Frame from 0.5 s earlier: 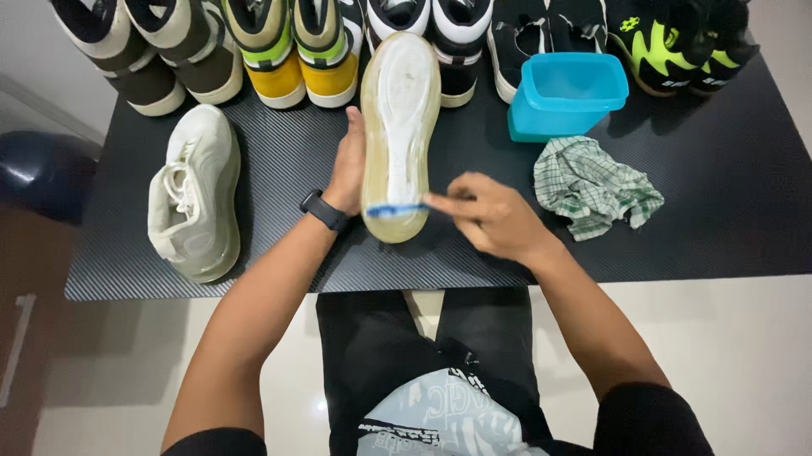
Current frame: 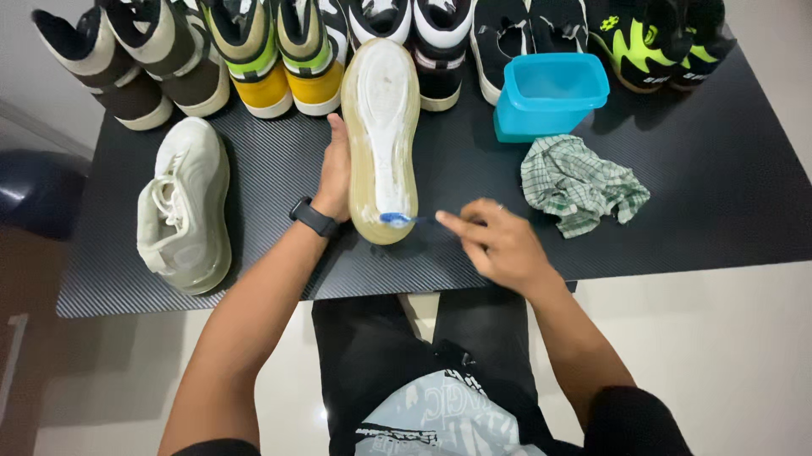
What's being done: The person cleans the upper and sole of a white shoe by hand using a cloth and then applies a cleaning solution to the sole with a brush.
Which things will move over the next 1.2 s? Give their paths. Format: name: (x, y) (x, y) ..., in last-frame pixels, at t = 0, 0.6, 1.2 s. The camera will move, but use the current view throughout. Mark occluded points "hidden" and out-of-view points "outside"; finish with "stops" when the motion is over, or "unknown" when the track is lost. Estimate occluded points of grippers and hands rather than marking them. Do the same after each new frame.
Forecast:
blue toothbrush: (431, 222) (437, 228) (436, 239)

